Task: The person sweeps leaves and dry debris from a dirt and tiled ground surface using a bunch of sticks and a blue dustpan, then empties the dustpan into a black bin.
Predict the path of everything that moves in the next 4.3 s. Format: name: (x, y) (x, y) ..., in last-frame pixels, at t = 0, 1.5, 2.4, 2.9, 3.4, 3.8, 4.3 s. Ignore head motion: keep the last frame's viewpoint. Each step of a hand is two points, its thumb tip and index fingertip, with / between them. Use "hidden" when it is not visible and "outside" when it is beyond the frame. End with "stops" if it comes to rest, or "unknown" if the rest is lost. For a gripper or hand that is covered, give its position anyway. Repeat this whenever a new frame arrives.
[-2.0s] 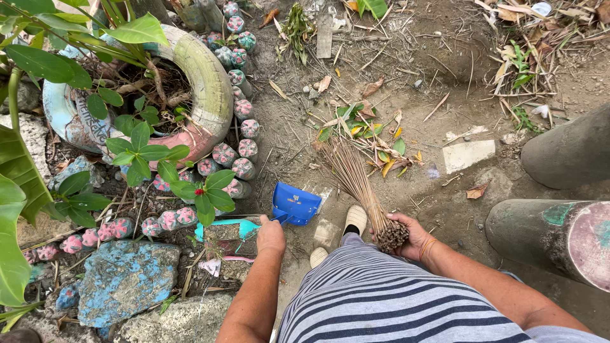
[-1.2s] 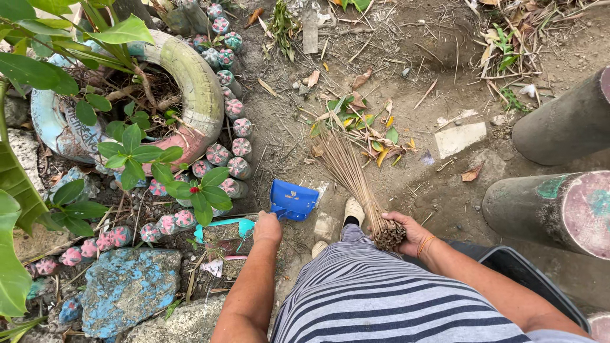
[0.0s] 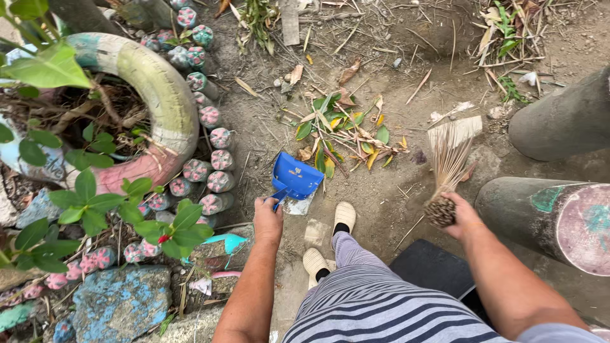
blue plastic dustpan: (295, 178) (251, 101) (243, 84) (239, 60) (242, 29) outside outside
stick broom: (446, 178) (312, 129) (317, 74) (281, 33) (283, 13) (297, 7) outside
pile of leaves and dry twigs: (343, 131) (332, 90) (345, 83) (347, 63) (351, 63) (365, 62) (371, 41)
left hand: (280, 207)/(277, 202) (226, 116)/(224, 112) (212, 89)/(208, 86) (211, 71)/(207, 70) (211, 29)/(207, 30) outside outside
right hand: (445, 193)/(438, 196) (327, 135)/(316, 144) (309, 95)/(301, 101) (300, 38)/(291, 40) (299, 21)/(291, 31) (308, 13)/(297, 28) outside

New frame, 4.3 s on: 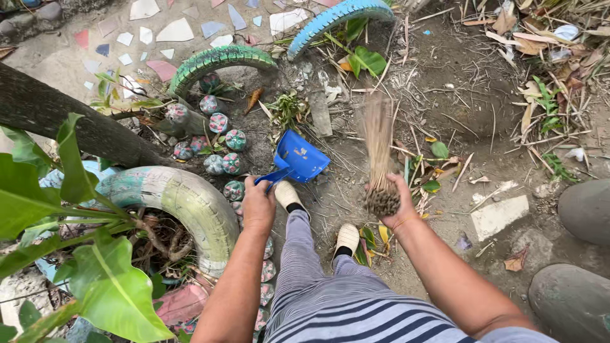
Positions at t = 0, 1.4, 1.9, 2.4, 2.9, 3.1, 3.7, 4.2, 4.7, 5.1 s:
blue plastic dustpan: (299, 158) (287, 120) (290, 116) (303, 113) (337, 82) (344, 85) (344, 97) (330, 123) (342, 165) (334, 172)
stick broom: (379, 157) (302, 75) (328, 65) (357, 79) (387, 87) (387, 77) (398, 144) (386, 182) (324, 331) (331, 252)
pile of leaves and dry twigs: (415, 181) (421, 169) (421, 169) (421, 169) (421, 169) (421, 169) (424, 175) (424, 192) (417, 211) (407, 209)
left hand: (274, 187)/(270, 183) (260, 154)/(257, 151) (264, 144)/(261, 141) (270, 130)/(267, 127) (283, 103)/(279, 98) (285, 108)/(282, 103) (287, 100)/(285, 94) (282, 117)/(279, 112) (296, 150)/(296, 145) (311, 174)/(315, 169)
right hand: (385, 175)/(369, 177) (320, 76)/(306, 82) (353, 64)/(337, 59) (373, 92)/(355, 94) (395, 110)/(378, 112) (406, 86)/(391, 88) (417, 166)/(402, 163) (387, 208)/(378, 206) (312, 335)/(298, 331) (315, 287)/(311, 274)

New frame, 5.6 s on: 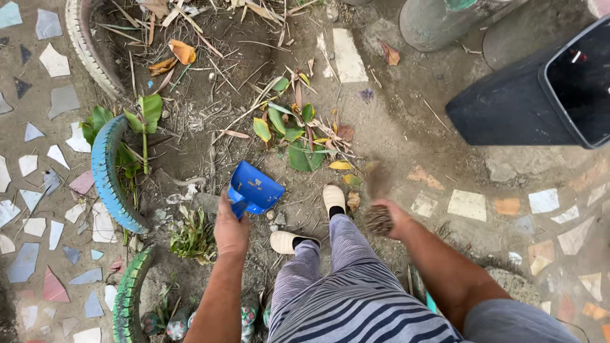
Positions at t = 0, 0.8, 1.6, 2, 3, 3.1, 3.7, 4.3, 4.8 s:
blue plastic dustpan: (254, 189) (281, 149) (267, 157) (264, 162) (266, 150) (275, 146) (286, 127) (284, 127) (280, 124)
stick broom: (377, 195) (377, 144) (328, 167) (368, 205) (326, 139) (355, 132) (372, 124) (428, 50) (344, 72)
pile of leaves and dry twigs: (295, 126) (305, 89) (278, 90) (279, 108) (286, 87) (288, 85) (301, 67) (285, 79) (272, 69)
left hand: (244, 215)/(224, 194) (261, 174)/(249, 163) (260, 166)/(249, 153) (256, 166)/(247, 155) (243, 150)/(230, 147) (248, 148)/(235, 147) (275, 132)/(265, 130) (271, 127)/(259, 124) (278, 128)/(265, 125)
right hand: (373, 202)/(368, 212) (377, 172)/(374, 172) (360, 204)/(360, 190) (367, 219)/(361, 228) (376, 197)/(374, 174) (406, 177)/(403, 157) (394, 145)/(396, 148) (425, 69)/(428, 75) (410, 74)/(387, 63)

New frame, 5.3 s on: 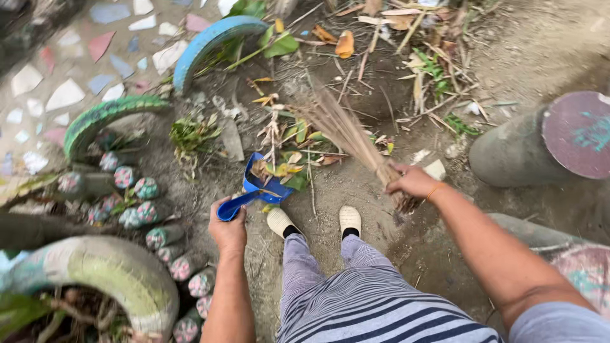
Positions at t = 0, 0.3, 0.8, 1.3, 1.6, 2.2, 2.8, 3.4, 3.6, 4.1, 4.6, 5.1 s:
blue plastic dustpan: (266, 182) (265, 212) (266, 244) (260, 251) (260, 252) (252, 249) (275, 162) (262, 121) (256, 108) (255, 98) (261, 98) (255, 78)
stick broom: (360, 146) (343, 97) (326, 205) (310, 198) (316, 202) (292, 210) (324, 145) (292, 59) (278, 36) (306, 57) (305, 46) (239, 18)
pile of leaves and dry twigs: (297, 143) (304, 149) (308, 175) (289, 207) (282, 223) (282, 206) (299, 169) (292, 121) (291, 118) (273, 104) (283, 97) (283, 98)
left hand: (243, 205)/(230, 198) (249, 248)/(233, 248) (257, 266)/(242, 269) (256, 264)/(241, 266) (260, 263)/(245, 265) (255, 258)/(242, 263) (277, 184)/(264, 189) (257, 140)/(246, 146) (270, 122)/(259, 127) (270, 116)/(259, 120) (271, 124)/(260, 130) (269, 110)/(259, 117)
right hand: (387, 190)/(391, 160) (380, 130)/(378, 103) (375, 222)/(364, 200) (340, 217)/(334, 197) (361, 207)/(341, 185) (331, 205)/(315, 194) (359, 157)/(351, 139) (339, 62)/(323, 47) (313, 44)/(306, 28) (354, 32)/(345, 33) (338, 36)/(331, 38) (273, 19)/(265, 13)

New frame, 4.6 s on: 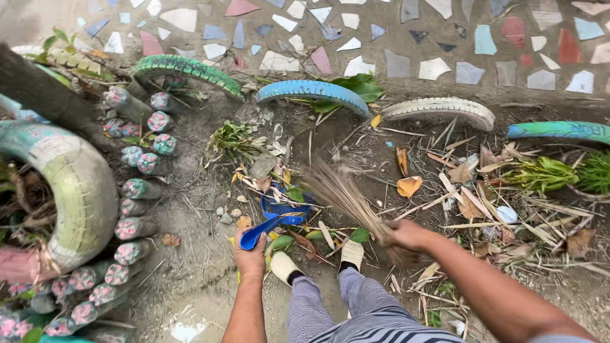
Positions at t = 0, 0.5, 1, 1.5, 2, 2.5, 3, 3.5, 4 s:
blue plastic dustpan: (283, 208) (289, 202) (285, 212) (278, 236) (262, 242) (255, 240) (264, 241) (266, 242) (288, 146)
stick broom: (359, 210) (342, 125) (378, 191) (352, 237) (351, 242) (301, 192) (350, 171) (308, 46) (296, 65)
pile of leaves and dry twigs: (300, 224) (303, 217) (298, 223) (293, 246) (271, 258) (264, 257) (270, 245) (272, 241) (298, 171)
left hand: (265, 238)/(253, 233) (267, 246)/(254, 240) (275, 237)/(262, 232) (274, 254)/(261, 250) (257, 269)/(242, 267) (241, 262)/(227, 265) (251, 260)/(234, 263) (250, 261)/(240, 266) (266, 169)/(253, 175)
right hand: (386, 243)/(384, 225) (363, 159)/(365, 142) (434, 208)/(423, 194) (416, 270)/(405, 252) (385, 271)/(384, 265) (326, 227)/(331, 208) (423, 189)/(397, 161) (389, 75)/(373, 36) (347, 64)/(337, 64)

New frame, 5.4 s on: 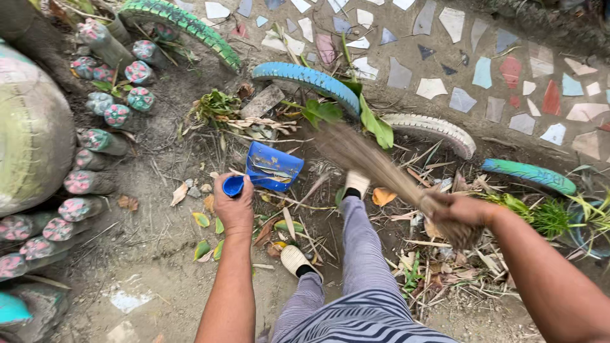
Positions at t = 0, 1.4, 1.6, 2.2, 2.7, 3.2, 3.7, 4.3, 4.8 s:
blue plastic dustpan: (272, 167) (221, 184) (213, 183) (228, 172) (241, 172) (236, 187) (246, 202) (215, 298) outside
stick broom: (391, 178) (330, 161) (314, 187) (315, 140) (317, 107) (325, 119) (361, 145) (309, 276) outside
pile of leaves and dry twigs: (272, 200) (248, 212) (243, 212) (247, 198) (264, 185) (253, 210) (263, 224) (250, 299) outside
left hand: (247, 177)/(235, 176) (198, 204)/(183, 204) (193, 206)/(176, 207) (197, 203)/(182, 203) (232, 194)/(218, 196) (254, 206)/(238, 207) (260, 220)/(243, 219) (256, 308)/(243, 311) outside
right hand: (434, 218)/(426, 192) (349, 181)/(352, 180) (352, 209)/(352, 194) (342, 156)/(340, 143) (351, 121)/(345, 110) (355, 136)/(348, 125) (399, 171)/(390, 158) (356, 297)/(343, 264) outside

